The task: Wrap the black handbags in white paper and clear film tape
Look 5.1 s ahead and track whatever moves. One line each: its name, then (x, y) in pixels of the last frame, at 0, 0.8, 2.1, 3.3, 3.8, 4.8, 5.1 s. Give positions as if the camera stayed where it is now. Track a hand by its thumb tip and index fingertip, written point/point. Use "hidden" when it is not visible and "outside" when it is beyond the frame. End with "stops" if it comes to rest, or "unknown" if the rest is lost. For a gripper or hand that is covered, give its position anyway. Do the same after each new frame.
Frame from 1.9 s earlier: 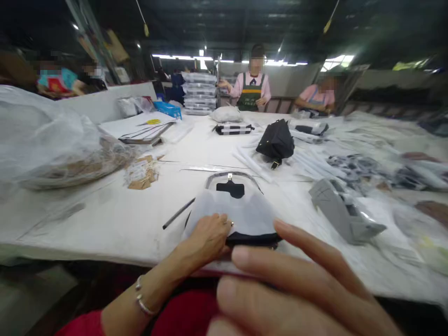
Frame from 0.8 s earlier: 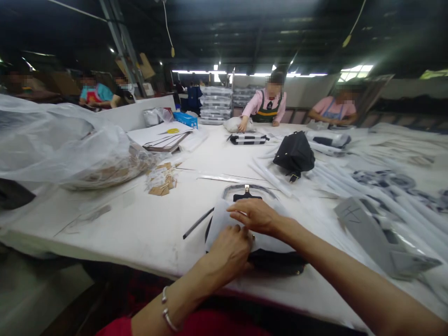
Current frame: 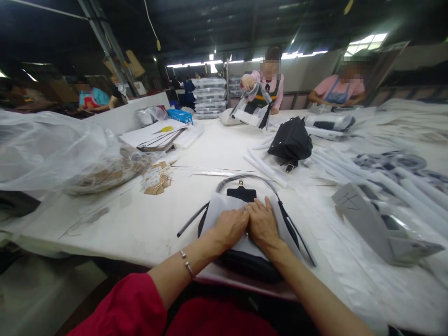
left hand: (242, 219)/(245, 221) (243, 217)/(235, 209) (229, 207)/(228, 202) (218, 208)/(228, 200) (220, 208)/(230, 204) (247, 277)/(249, 255) (248, 281)/(250, 254)
right hand: (247, 214)/(243, 210) (244, 212)/(247, 213) (250, 205)/(249, 201) (247, 233)/(242, 230) (243, 238)/(238, 235) (246, 245)/(239, 243) (247, 247)/(241, 245)

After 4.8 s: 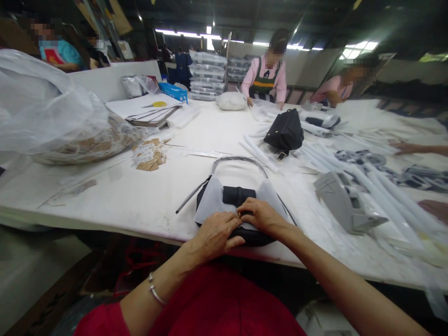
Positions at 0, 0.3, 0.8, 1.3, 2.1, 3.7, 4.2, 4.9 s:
white foam roll: (258, 154) (258, 154) (258, 154) (258, 154) (258, 154) (258, 154) (257, 151) (252, 180)
left hand: (242, 241)/(244, 224) (242, 245)/(245, 223) (244, 244)/(244, 224) (243, 241)/(244, 218) (212, 213)/(222, 206) (213, 218)/(237, 209) unknown
right hand: (241, 217)/(235, 216) (241, 219)/(237, 217) (242, 215)/(239, 219) (241, 209)/(242, 212) (258, 230)/(248, 206) (268, 197)/(263, 188) (262, 161)/(262, 158) (296, 205)/(292, 192)

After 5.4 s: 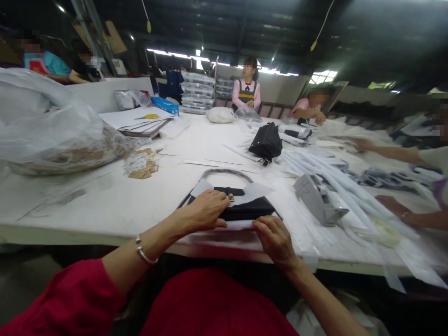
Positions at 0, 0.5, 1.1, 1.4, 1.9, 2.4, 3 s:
black handbag with white paper cover: (230, 205) (229, 203) (226, 202) (228, 200) (228, 200) (226, 195) (223, 192)
white foam roll: (234, 225) (236, 223) (236, 221) hidden hidden hidden (190, 194)
left hand: (224, 225)/(231, 206) (227, 224)/(231, 209) (225, 220)/(228, 202) (224, 213)/(229, 202) (222, 219)/(229, 206) (217, 203)/(232, 192) (223, 197)/(230, 185)
right hand: (260, 228)/(253, 225) (258, 226)/(258, 217) (249, 218)/(235, 205) (248, 212)/(235, 206) (246, 214)/(235, 207) (236, 217)/(235, 194) (238, 198)/(229, 188)

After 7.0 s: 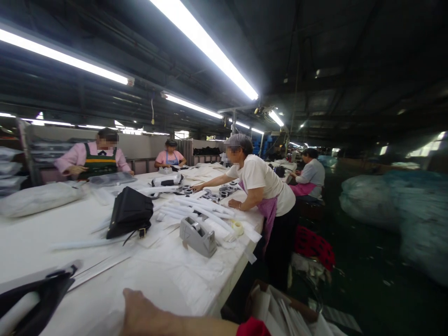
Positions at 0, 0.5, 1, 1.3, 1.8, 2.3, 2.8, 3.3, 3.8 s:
translucent white paper strip: (143, 285) (143, 301) outside outside outside outside stops
right hand: outside/(121, 296) outside/(122, 335) outside outside/(114, 315) outside/(79, 324) (149, 255)/(149, 254) (76, 310)/(86, 301) unknown

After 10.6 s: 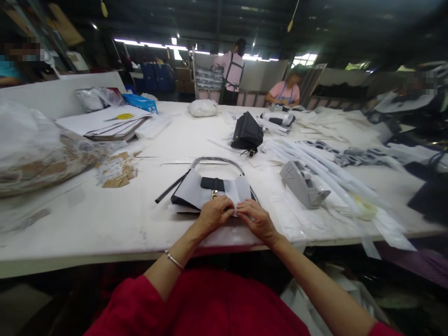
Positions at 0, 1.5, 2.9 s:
translucent white paper strip: (242, 191) (241, 206) (241, 201)
right hand: (239, 214)/(235, 213) (222, 182)/(229, 185) (245, 189)/(243, 184)

